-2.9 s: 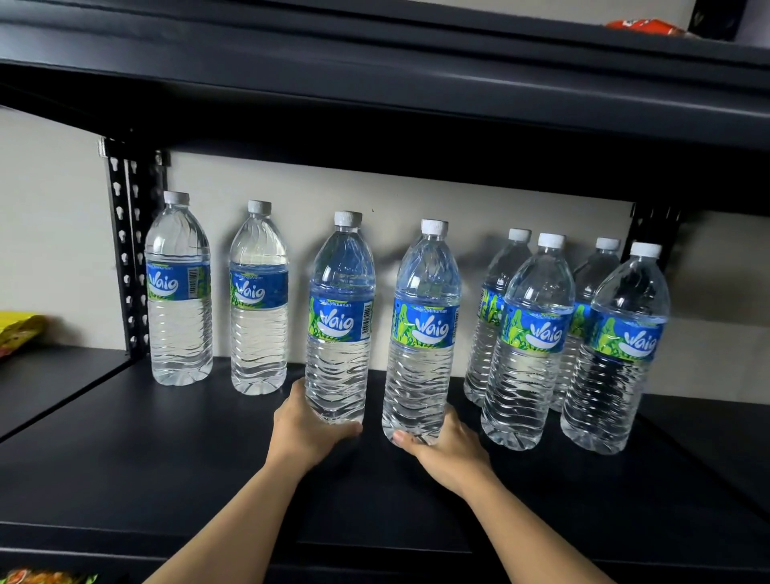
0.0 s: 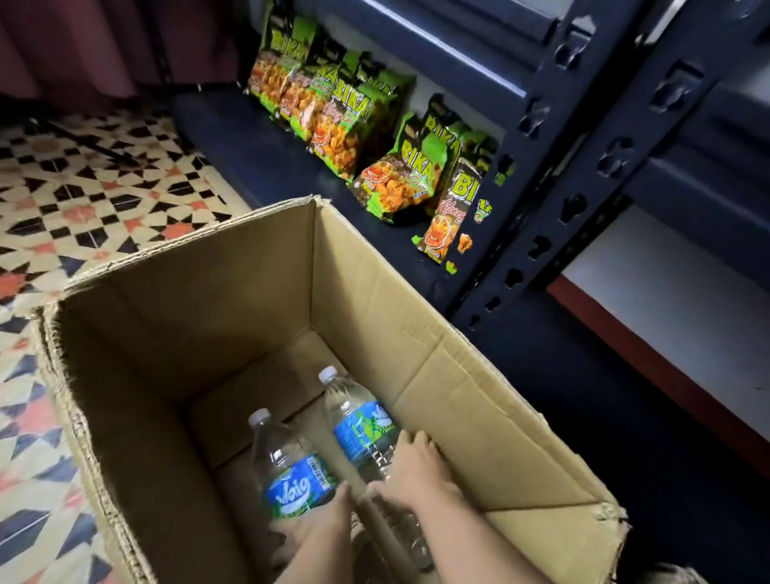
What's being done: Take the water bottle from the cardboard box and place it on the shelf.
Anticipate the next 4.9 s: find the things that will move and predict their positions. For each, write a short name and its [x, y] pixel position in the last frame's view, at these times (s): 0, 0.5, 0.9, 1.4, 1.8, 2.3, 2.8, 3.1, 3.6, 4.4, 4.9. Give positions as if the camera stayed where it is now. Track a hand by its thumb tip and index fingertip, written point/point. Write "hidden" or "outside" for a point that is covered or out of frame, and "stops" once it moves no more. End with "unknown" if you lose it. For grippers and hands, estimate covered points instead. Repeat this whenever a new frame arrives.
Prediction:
clear water bottle with blue label: hidden [304, 493] [308, 515] hidden hidden hidden hidden hidden hidden hidden hidden
clear water bottle with blue label: [378, 460] [365, 462] [369, 440] hidden hidden hidden hidden hidden hidden outside hidden
right hand: [370, 469]/[411, 429] [346, 496]/[383, 447] [360, 464]/[396, 405] [560, 541]/[646, 355] unknown

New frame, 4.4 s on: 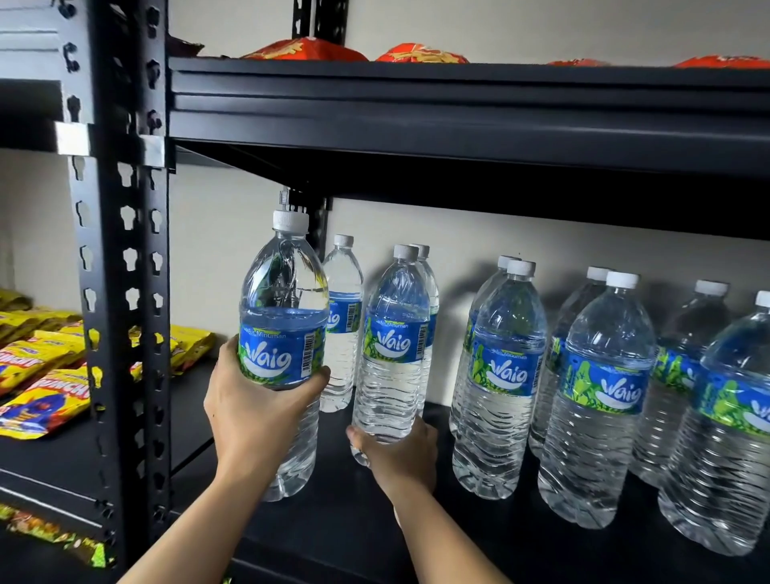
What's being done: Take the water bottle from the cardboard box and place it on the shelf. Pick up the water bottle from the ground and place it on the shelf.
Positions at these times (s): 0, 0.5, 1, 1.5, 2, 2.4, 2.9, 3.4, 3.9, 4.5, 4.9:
clear water bottle with blue label: [283, 358] [287, 361] [307, 341] [308, 345] [318, 338] [317, 337] [317, 337] [317, 342] [317, 342] [317, 342] hidden
left hand: [326, 370]/[268, 344] [330, 373]/[274, 349] [339, 353]/[293, 327] [333, 410]/[286, 363] [338, 410]/[298, 379] [338, 410]/[293, 387] [335, 426]/[290, 386] [319, 466]/[276, 439] outside unknown
right hand: [352, 428]/[401, 410] [356, 447]/[385, 431] [364, 455]/[391, 432] [362, 455]/[396, 430] [362, 455]/[400, 431] [366, 451]/[399, 428] [365, 454]/[398, 432] [389, 487]/[427, 458] outside unknown

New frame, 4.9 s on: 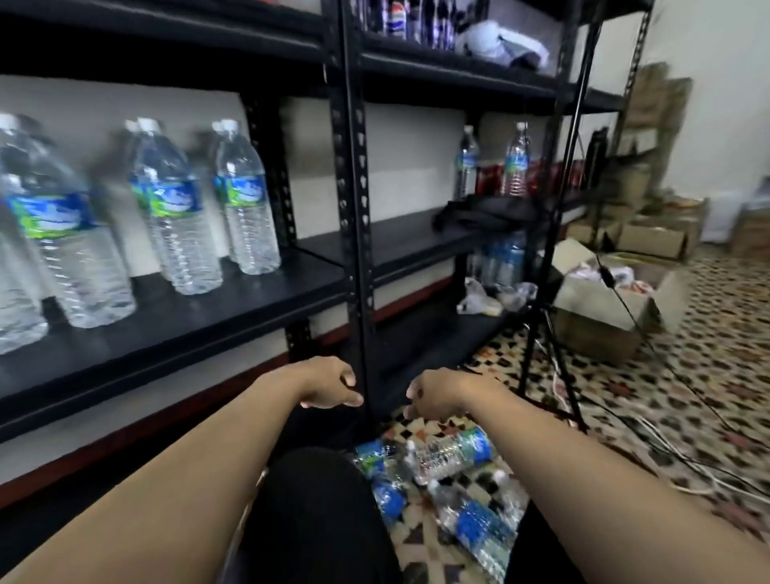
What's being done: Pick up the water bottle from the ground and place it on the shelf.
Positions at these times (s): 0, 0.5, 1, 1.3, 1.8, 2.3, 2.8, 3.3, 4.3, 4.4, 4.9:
clear water bottle with blue label: [373, 458] [373, 458] [357, 460] [359, 462] [360, 464] [370, 527] [364, 530] [358, 443] [187, 211] [179, 197] [173, 195]
clear water bottle with blue label: [387, 503] [387, 503] [367, 513] [380, 517] [416, 531] [414, 531] [417, 537] [408, 449] [259, 213] [255, 202] [259, 195]
left hand: [363, 399]/[352, 387] [363, 437]/[359, 415] [360, 475]/[355, 443] [353, 459]/[358, 450] [370, 482]/[361, 460] [380, 514]/[370, 520] [387, 517]/[344, 507] [382, 434]/[350, 428] [239, 225]/[166, 198] [233, 210]/[158, 185] [223, 215]/[159, 193]
right hand: [407, 411]/[419, 408] [412, 448]/[423, 455] [362, 483]/[406, 497] [366, 491]/[420, 493] [398, 514]/[428, 504] [386, 517]/[434, 511] [384, 533]/[421, 532] [384, 457]/[412, 444] [229, 234]/[264, 204] [225, 216]/[260, 191] [235, 207]/[273, 187]

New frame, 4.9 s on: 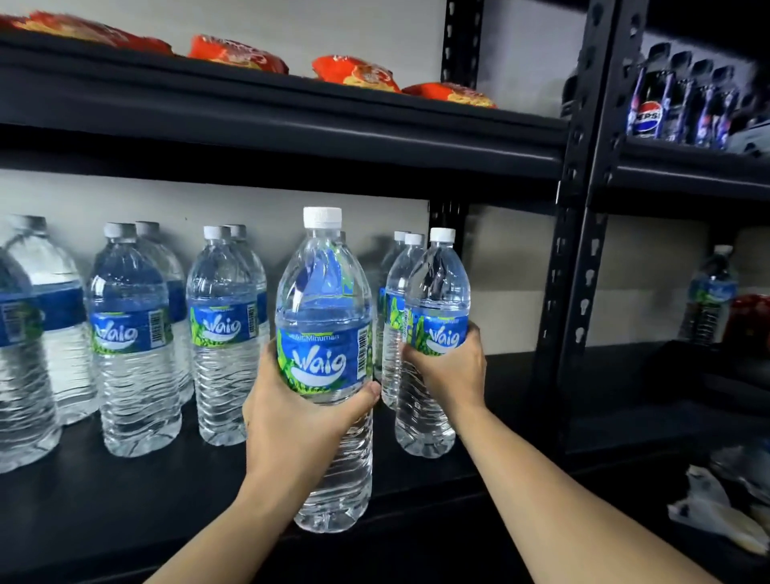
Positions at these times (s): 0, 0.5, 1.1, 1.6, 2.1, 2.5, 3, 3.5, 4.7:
clear water bottle with blue label: [326, 370] [322, 364] [344, 365] [363, 324] [352, 350] stops
left hand: [383, 389]/[315, 346] [380, 381]/[309, 339] [394, 382]/[331, 339] [406, 338]/[348, 305] [389, 359]/[333, 328] [389, 423]/[329, 365] [388, 423]/[343, 382] [388, 424]/[345, 392] [420, 520]/[361, 479]
right hand: [399, 345]/[449, 323] [393, 394]/[444, 349] [400, 403]/[433, 375] [403, 436]/[436, 389] [404, 434]/[440, 386] [403, 431]/[434, 390] [404, 428]/[434, 396] [401, 429]/[430, 397] [487, 559]/[496, 506]

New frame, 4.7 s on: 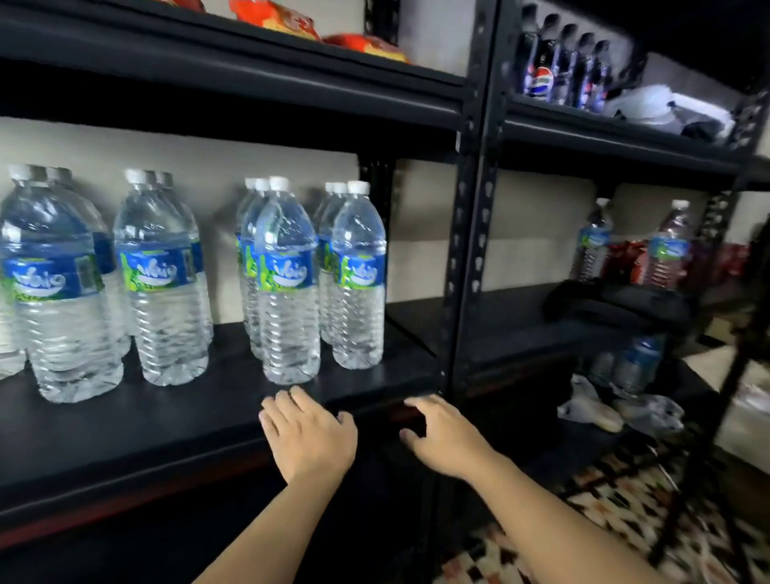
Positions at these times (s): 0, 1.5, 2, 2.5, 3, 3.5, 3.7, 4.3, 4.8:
clear water bottle with blue label: hidden outside outside outside outside outside [526, 536] [357, 370] [63, 327]
clear water bottle with blue label: hidden outside outside outside outside outside outside [451, 397] [192, 347]
left hand: [352, 411]/[302, 389] outside outside outside outside outside [565, 558]/[509, 514] [416, 395]/[341, 351] [129, 344]/[8, 307]
right hand: [405, 432]/[414, 398] outside outside outside outside outside outside/[612, 573] [405, 430]/[459, 371] [103, 374]/[219, 312]

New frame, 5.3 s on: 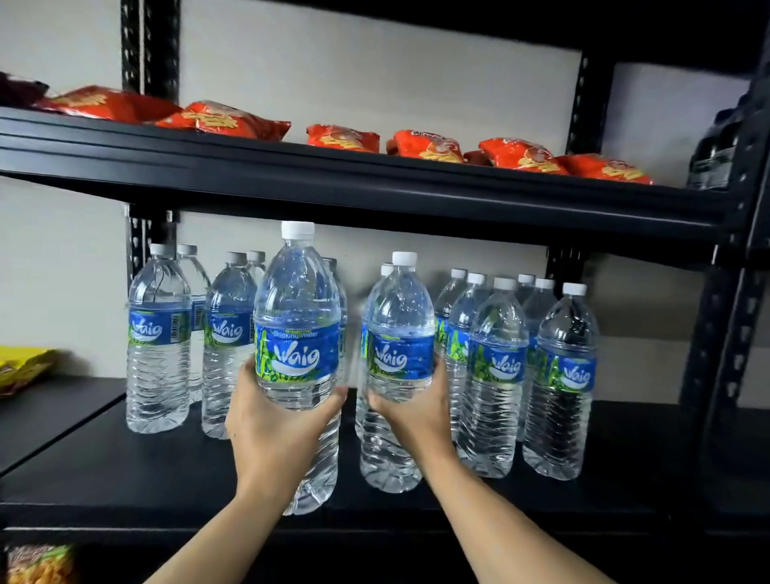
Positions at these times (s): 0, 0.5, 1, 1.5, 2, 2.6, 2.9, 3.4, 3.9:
clear water bottle with blue label: [297, 367] [302, 364] [312, 363] [307, 369] [310, 368] [319, 348] [317, 349] [318, 371] [317, 368]
left hand: [346, 385]/[274, 352] [344, 383]/[273, 347] [349, 382]/[284, 350] [345, 383]/[279, 357] [345, 385]/[280, 356] [350, 368]/[282, 336] [345, 371]/[284, 345] [348, 418]/[294, 376] [342, 436]/[308, 410]
right hand: [365, 391]/[422, 353] [364, 439]/[416, 385] [368, 453]/[403, 415] [367, 442]/[395, 424] [359, 449]/[393, 427] [368, 471]/[389, 435] [369, 473]/[386, 436] [363, 469]/[390, 437] [363, 467]/[391, 433]

